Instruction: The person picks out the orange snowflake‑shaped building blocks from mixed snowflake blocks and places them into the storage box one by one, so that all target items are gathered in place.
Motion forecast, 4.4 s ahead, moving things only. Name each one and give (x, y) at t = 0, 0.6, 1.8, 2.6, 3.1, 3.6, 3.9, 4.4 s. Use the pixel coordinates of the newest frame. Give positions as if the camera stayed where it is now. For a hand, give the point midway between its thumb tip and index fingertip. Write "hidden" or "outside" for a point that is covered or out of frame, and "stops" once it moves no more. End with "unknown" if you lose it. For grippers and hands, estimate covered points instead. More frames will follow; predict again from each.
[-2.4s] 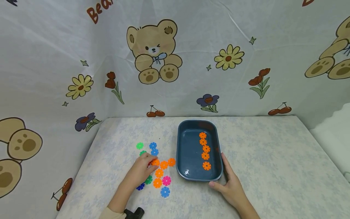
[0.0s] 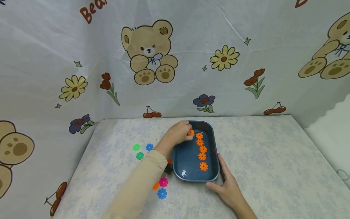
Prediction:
orange snowflake block: (170, 162) (170, 162) (170, 162) (168, 163) (166, 161) (161, 148) (172, 141) (187, 137)
left hand: (194, 135) (193, 139) (182, 122) (172, 164) (170, 163) (165, 150) (175, 142) (192, 139)

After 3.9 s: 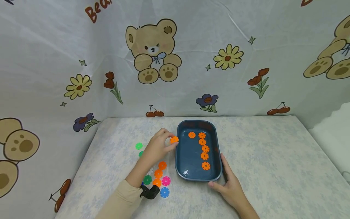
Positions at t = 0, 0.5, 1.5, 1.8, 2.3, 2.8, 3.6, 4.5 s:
orange snowflake block: (174, 140) (190, 137) (194, 142) stops
left hand: (178, 141) (194, 138) (196, 144) (196, 145) (197, 143) (189, 132) (164, 166) (167, 166)

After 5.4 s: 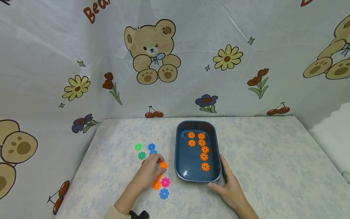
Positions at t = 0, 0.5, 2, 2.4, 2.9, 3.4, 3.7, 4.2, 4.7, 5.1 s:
orange snowflake block: (164, 165) (164, 165) (175, 149) (188, 146) (194, 151) (193, 152) stops
left hand: (167, 167) (167, 167) (179, 151) (193, 148) (197, 153) (195, 155) (195, 154) (191, 139) (165, 161) (160, 177)

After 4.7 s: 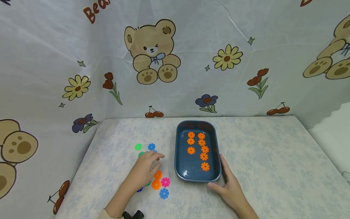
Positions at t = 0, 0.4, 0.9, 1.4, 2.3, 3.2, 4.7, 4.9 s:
orange snowflake block: (158, 175) (158, 175) (159, 176) (158, 173) (159, 173) (159, 163) (193, 159) (193, 160)
left hand: (165, 161) (160, 176) (161, 178) (162, 175) (162, 176) (163, 167) (197, 161) (196, 161)

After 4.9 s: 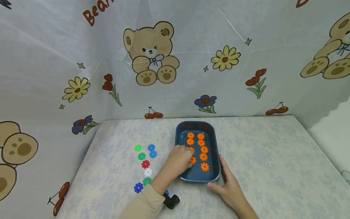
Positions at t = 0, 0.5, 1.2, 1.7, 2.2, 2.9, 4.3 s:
orange snowflake block: (157, 187) (157, 187) (157, 187) (157, 188) (158, 187) (157, 180) (190, 165)
left hand: (196, 161) (196, 158) (163, 170) (161, 193) (161, 190) (163, 182) (195, 168)

